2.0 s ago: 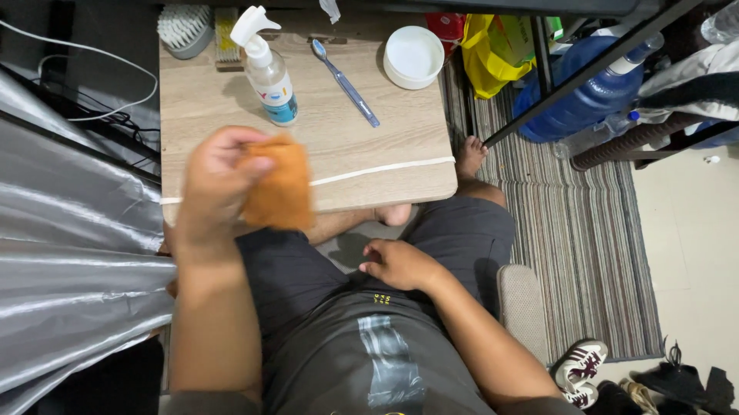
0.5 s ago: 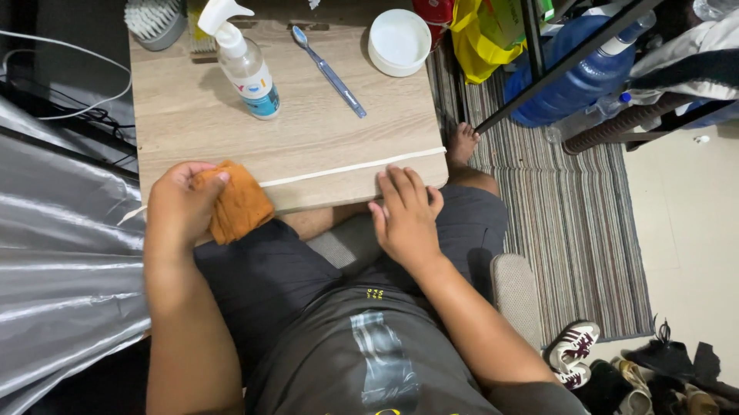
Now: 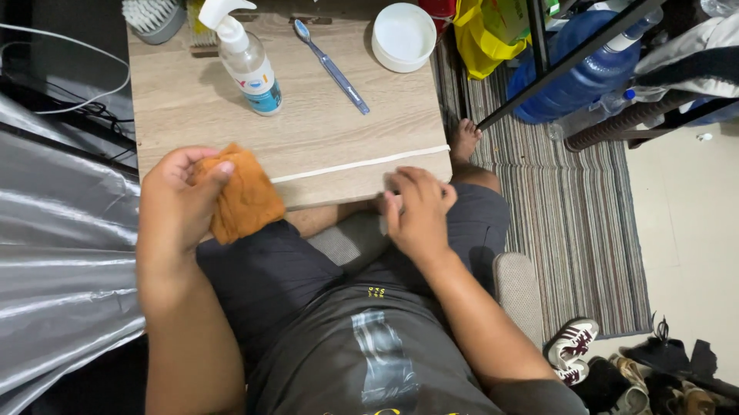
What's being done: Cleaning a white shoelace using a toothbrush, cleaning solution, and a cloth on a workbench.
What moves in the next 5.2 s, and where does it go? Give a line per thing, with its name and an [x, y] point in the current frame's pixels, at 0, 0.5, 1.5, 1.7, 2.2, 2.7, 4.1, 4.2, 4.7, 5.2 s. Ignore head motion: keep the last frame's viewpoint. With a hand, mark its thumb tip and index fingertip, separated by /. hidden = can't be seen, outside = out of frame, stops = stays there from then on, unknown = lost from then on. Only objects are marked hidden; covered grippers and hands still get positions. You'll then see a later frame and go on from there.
orange cloth: [242, 194] [341, 167] [313, 165] [297, 165] [294, 162] [263, 152] [291, 162] stops
clear spray bottle with blue label: [248, 67] [248, 67] [248, 67] [248, 67] [248, 67] [248, 67] [405, 222] stops
white shoelace: [300, 175] [300, 175] [347, 164] [332, 163] [346, 154] [231, 197] [319, 168] stops
left hand: [227, 168]/[216, 153] [342, 144]/[337, 128] [348, 205]/[330, 162] [335, 206]/[315, 162] [313, 198]/[308, 154] [302, 185]/[301, 158] [302, 191]/[309, 157] [302, 192]/[309, 156] [302, 187]/[312, 154] [305, 184]/[311, 154]
right hand: [384, 195]/[391, 177] [413, 179]/[415, 170] [356, 188]/[362, 158] [346, 186]/[353, 155] [323, 149]/[345, 104] [214, 87]/[280, 13] [394, 180]/[374, 163] [388, 181]/[368, 167] [387, 176]/[374, 171] [384, 180]/[373, 174]

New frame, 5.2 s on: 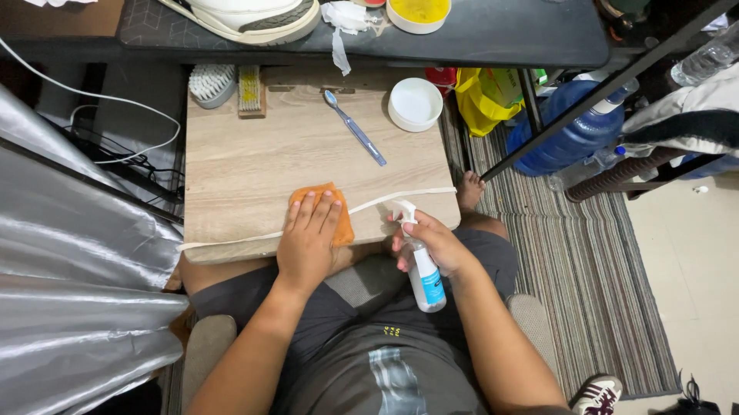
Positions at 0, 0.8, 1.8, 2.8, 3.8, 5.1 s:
clear spray bottle with blue label: [423, 263] [424, 264] [419, 263] [417, 260] [417, 259] [402, 275]
left hand: [332, 229]/[339, 202] [335, 229]/[341, 202] [355, 248]/[344, 208] [344, 243]/[340, 207] [330, 227]/[336, 203] [330, 228]/[335, 204]
right hand: [405, 226]/[394, 221] [404, 227]/[392, 222] [394, 233]/[385, 220] [387, 234]/[386, 222] [386, 232]/[384, 217] [377, 226]/[365, 231]

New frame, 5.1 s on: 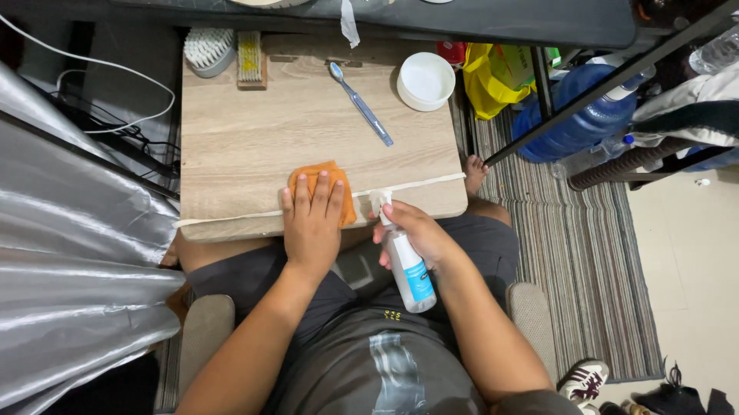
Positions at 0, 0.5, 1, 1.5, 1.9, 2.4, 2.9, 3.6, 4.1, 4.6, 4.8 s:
clear spray bottle with blue label: [406, 258] [415, 256] [419, 252] [370, 164] [287, 96] stops
blue toothbrush: [361, 105] [361, 105] [361, 105] [361, 105] [361, 105] [361, 105] [358, 100] [381, 211] [382, 211] [374, 213] [398, 203]
white shoelace: [356, 194] [355, 194] [356, 194] [278, 213] [277, 213] [355, 195] [356, 195] [357, 196] [356, 194] [366, 191] [360, 193]
right hand: [384, 207]/[371, 212] [394, 202]/[382, 204] [400, 199]/[387, 203] [363, 133]/[378, 102] [259, 86]/[294, 41] [310, 89]/[318, 58] [374, 121]/[382, 116] [395, 238]/[395, 240] [392, 233]/[391, 240] [383, 231]/[381, 242] [408, 227]/[410, 238]

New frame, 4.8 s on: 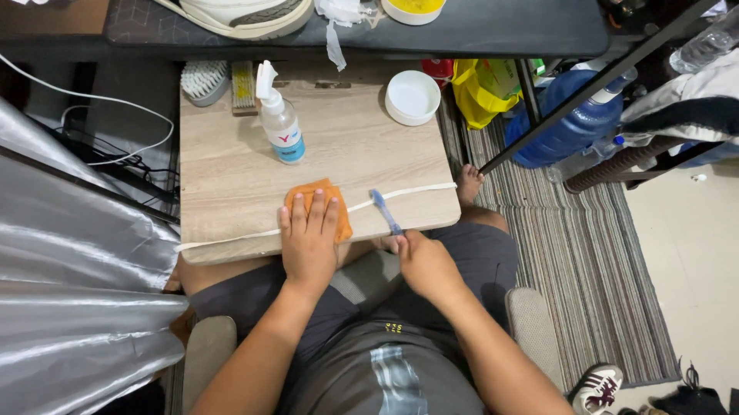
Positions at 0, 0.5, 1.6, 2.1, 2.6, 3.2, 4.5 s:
blue toothbrush: [387, 216] [382, 218] [392, 216] [393, 215] [379, 220] [394, 210] [406, 205]
right hand: [401, 239]/[404, 249] [398, 240]/[401, 251] [406, 234]/[410, 249] [408, 235]/[411, 247] [396, 239]/[401, 250] [407, 228]/[411, 237] [411, 225]/[424, 233]

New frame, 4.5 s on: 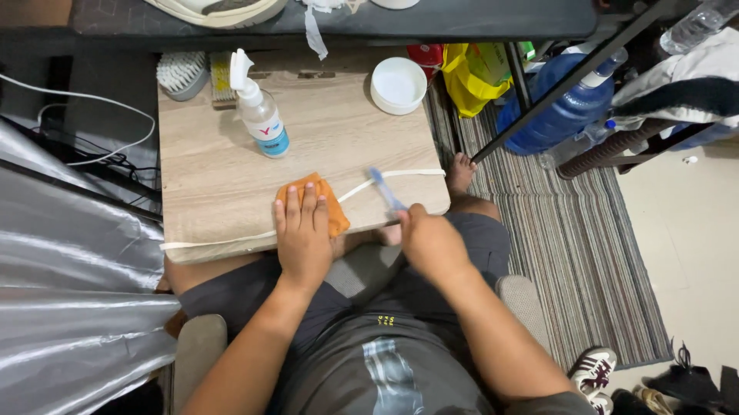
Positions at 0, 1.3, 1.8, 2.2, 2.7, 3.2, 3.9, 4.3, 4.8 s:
blue toothbrush: [390, 196] [368, 211] [398, 192] [384, 201] [369, 210] [361, 216] [372, 208] [375, 206] [404, 188]
right hand: [400, 216]/[414, 224] [383, 228]/[394, 240] [407, 212]/[422, 222] [398, 223]/[412, 232] [383, 229]/[397, 239] [377, 235]/[391, 245] [387, 225]/[401, 235] [389, 225]/[402, 234] [415, 207]/[429, 217]

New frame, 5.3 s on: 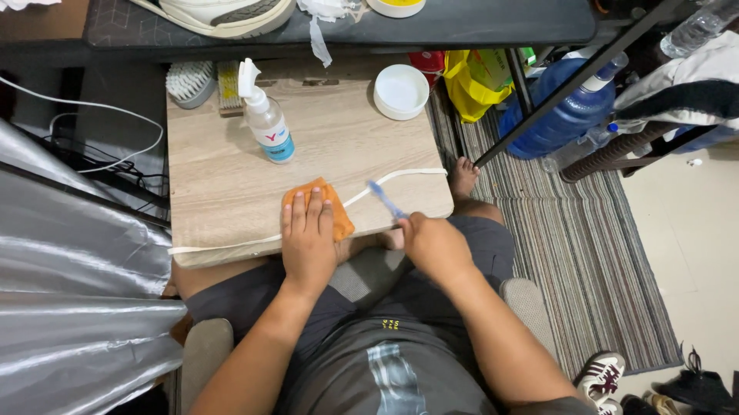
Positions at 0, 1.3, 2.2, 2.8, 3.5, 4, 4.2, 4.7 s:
blue toothbrush: [390, 204] [399, 198] [364, 220] [365, 219] [366, 218] [383, 207] [373, 217] [365, 218]
right hand: [402, 222]/[416, 232] [410, 215]/[422, 225] [381, 235]/[392, 246] [380, 232]/[391, 245] [381, 234]/[394, 244] [396, 225]/[409, 236] [387, 232]/[401, 243] [380, 235]/[393, 246]

